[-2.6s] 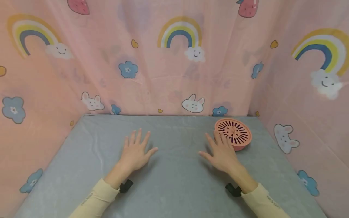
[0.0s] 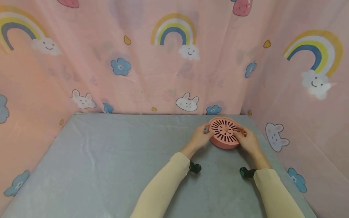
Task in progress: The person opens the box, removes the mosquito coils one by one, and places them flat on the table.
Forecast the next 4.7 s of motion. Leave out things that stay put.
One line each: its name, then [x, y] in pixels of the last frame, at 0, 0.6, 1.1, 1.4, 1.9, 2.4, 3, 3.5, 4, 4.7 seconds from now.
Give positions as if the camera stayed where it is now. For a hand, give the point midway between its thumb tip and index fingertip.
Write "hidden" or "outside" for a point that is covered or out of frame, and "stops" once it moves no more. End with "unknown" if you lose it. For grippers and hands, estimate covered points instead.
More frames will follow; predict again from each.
round pink box base: [225, 137] [225, 137] [219, 135] [211, 133] [197, 130] [184, 130] [170, 133] [166, 136] stops
pink slotted lid: [226, 131] [225, 131] [219, 129] [212, 126] [197, 123] [184, 123] [170, 126] [166, 130] stops
left hand: [216, 127] [218, 129] [212, 127] [205, 125] [190, 122] [176, 122] [162, 126] [158, 130] stops
right hand: [239, 128] [239, 128] [236, 127] [229, 125] [215, 122] [202, 121] [187, 125] [183, 129] [185, 127] [177, 121]

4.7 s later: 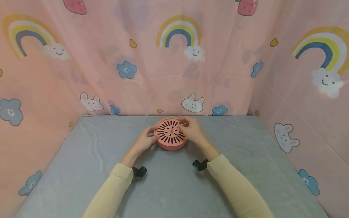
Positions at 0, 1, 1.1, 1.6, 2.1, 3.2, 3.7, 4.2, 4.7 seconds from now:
pink slotted lid: [172, 132] [171, 132] [171, 132] [176, 130] [190, 126] [200, 128] stops
right hand: [183, 122] [175, 125] [175, 126] [181, 124] [194, 120] [205, 122] [204, 123] [208, 121] [197, 120]

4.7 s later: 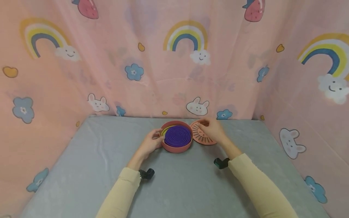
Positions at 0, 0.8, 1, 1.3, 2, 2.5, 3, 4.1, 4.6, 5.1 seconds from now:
purple mosquito coil: [178, 136] [178, 136] [178, 136] [176, 134] [175, 134] [175, 134] [175, 134] [192, 132] [209, 132] [223, 133]
right hand: [202, 123] [187, 124] [184, 125] [182, 125] [178, 128] [180, 126] [184, 125] [204, 125] [220, 126] [236, 128]

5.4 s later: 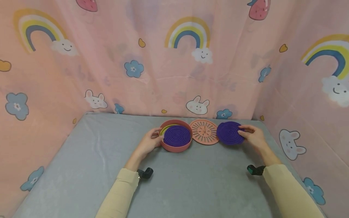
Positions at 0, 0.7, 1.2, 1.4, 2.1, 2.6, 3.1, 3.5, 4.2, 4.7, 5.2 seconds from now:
purple mosquito coil: [231, 133] [236, 138] stops
right hand: [243, 129] [247, 133] [251, 134] [250, 132] [225, 127] [208, 125] [193, 125] [183, 124] [178, 127] [179, 126] [182, 124]

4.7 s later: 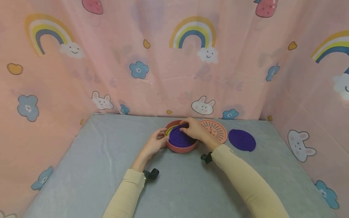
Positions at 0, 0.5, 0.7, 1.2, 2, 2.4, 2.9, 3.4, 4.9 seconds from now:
purple mosquito coil: [183, 136] [183, 135] [183, 135] [181, 135] [195, 133] [208, 137] [230, 144] [256, 148] [272, 161]
right hand: [185, 127] [188, 124] [189, 125] [189, 129] [207, 127] [221, 131] [243, 140] [268, 145] [294, 159]

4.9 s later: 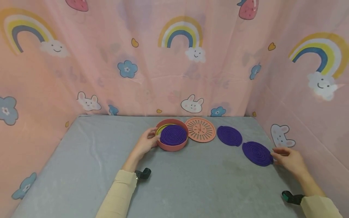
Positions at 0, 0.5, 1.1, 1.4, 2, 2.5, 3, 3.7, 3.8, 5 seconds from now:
right hand: [276, 151] [256, 143] [229, 133] [217, 129] [194, 123] [182, 121] [175, 123] [173, 127] [173, 127] [180, 125]

